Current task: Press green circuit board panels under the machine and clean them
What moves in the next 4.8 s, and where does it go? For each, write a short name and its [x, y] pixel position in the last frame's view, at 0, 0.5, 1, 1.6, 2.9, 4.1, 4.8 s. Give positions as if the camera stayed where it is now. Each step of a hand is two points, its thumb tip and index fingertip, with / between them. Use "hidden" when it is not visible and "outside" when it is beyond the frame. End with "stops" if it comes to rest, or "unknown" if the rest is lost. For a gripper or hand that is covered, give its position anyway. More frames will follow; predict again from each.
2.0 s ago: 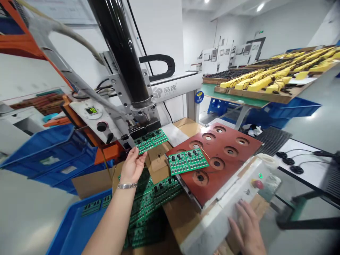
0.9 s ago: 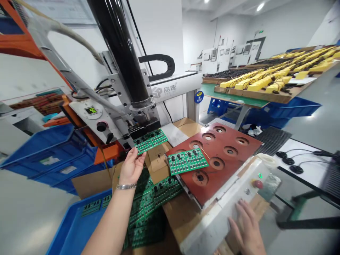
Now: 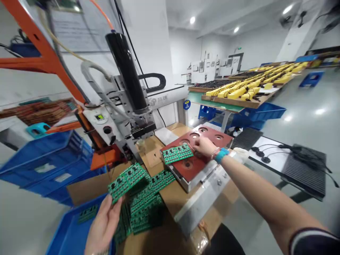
green circuit board panel: [128, 181] [126, 237] outside outside outside outside outside
thin wooden stick: hidden hidden [208, 234] outside outside outside outside
left hand: [112, 199]/[111, 195] outside outside unknown

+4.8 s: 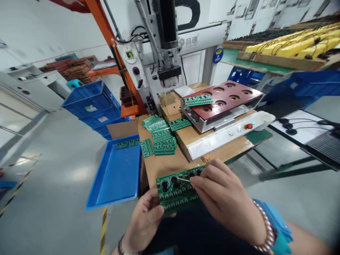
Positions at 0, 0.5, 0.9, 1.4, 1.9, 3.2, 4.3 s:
thin wooden stick: [185, 180] [186, 180] [187, 181] [186, 183] [184, 184] [181, 185] [178, 183]
right hand: [198, 184]/[190, 185] [197, 184]/[191, 186] [199, 185]/[192, 186] [197, 186]/[190, 188] [195, 188]/[189, 191] [195, 187]/[186, 189] [190, 185]/[183, 187]

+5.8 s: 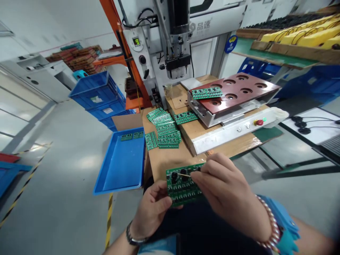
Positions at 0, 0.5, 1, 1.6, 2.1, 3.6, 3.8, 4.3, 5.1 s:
green circuit board panel: [189, 183] [188, 182] [189, 183] [187, 182] [188, 182] [185, 180] [185, 178] [183, 179] [183, 180]
thin wooden stick: [186, 175] [185, 179] [182, 180] [183, 182] [184, 179] [201, 172] [210, 171] [209, 173] [208, 167]
left hand: [171, 199]/[172, 186] [171, 197]/[172, 186] [171, 198]/[171, 185] [169, 197]/[170, 185] [169, 197]/[170, 184] [164, 193]/[165, 179] stops
right hand: [198, 177]/[190, 180] [197, 180]/[191, 184] [194, 184]/[188, 186] [194, 188]/[192, 193] [195, 182]/[192, 187] [216, 178]/[207, 177] [226, 177]/[218, 176] [224, 177]/[215, 177] [222, 174]/[215, 174]

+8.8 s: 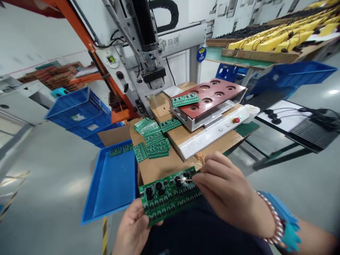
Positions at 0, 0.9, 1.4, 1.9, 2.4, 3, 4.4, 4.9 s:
thin wooden stick: [189, 180] [189, 176] [189, 176] [189, 180] [189, 182] [186, 182] [190, 180] [196, 172]
right hand: [201, 183]/[194, 185] [203, 177]/[195, 181] [204, 178]/[196, 182] [204, 182]/[196, 185] [203, 184]/[197, 188] [200, 184]/[193, 188] [204, 183]/[199, 188] [209, 174]/[202, 176]

